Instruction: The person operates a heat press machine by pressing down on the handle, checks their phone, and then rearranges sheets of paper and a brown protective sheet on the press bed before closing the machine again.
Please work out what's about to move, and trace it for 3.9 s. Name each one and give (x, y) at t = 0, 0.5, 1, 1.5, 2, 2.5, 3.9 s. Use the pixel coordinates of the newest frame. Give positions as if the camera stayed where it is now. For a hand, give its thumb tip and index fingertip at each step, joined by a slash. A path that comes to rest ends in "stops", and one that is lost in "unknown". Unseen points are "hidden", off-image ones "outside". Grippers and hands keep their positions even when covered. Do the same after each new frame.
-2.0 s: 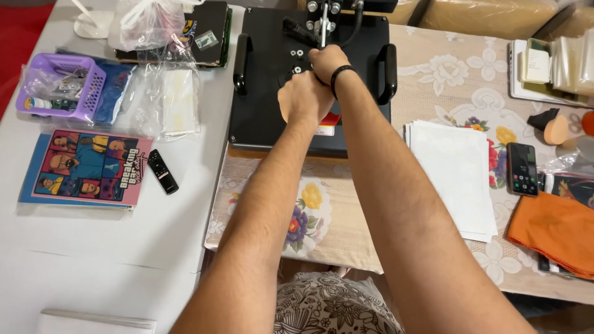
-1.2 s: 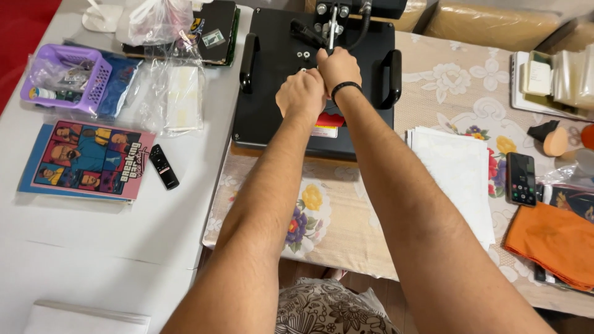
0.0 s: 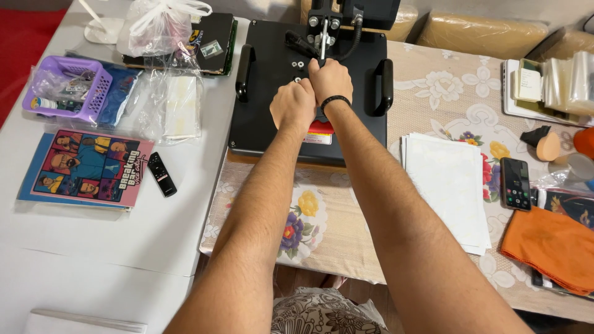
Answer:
left hand: (299, 83)/(311, 111) (299, 81)/(305, 101) (299, 80)/(305, 100) (300, 80)/(304, 101) stops
right hand: (316, 61)/(318, 79) (312, 62)/(319, 76) (311, 66)/(316, 75) (312, 66)/(316, 76) (313, 66)/(317, 76) (313, 67)/(316, 77) (314, 78)/(322, 106)

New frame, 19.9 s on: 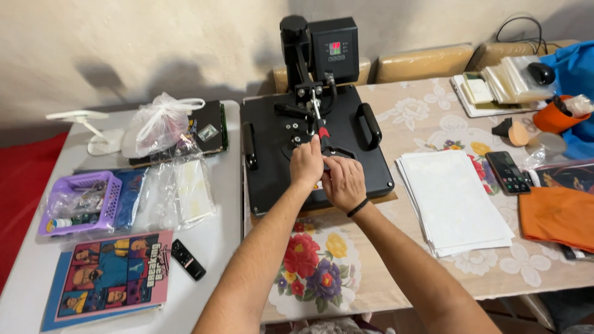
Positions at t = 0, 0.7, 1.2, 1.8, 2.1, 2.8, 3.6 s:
left hand: (314, 135)/(319, 155) (322, 137)/(325, 157) (330, 144)/(323, 159) (332, 123)/(314, 127) (330, 128)/(319, 137) (332, 131)/(318, 140) (328, 129)/(310, 151)
right hand: (323, 171)/(324, 157) (316, 175)/(323, 169) (317, 174)/(324, 174) (319, 174)/(321, 170) (320, 174)/(324, 176) (319, 175)/(325, 177) (339, 171)/(336, 176)

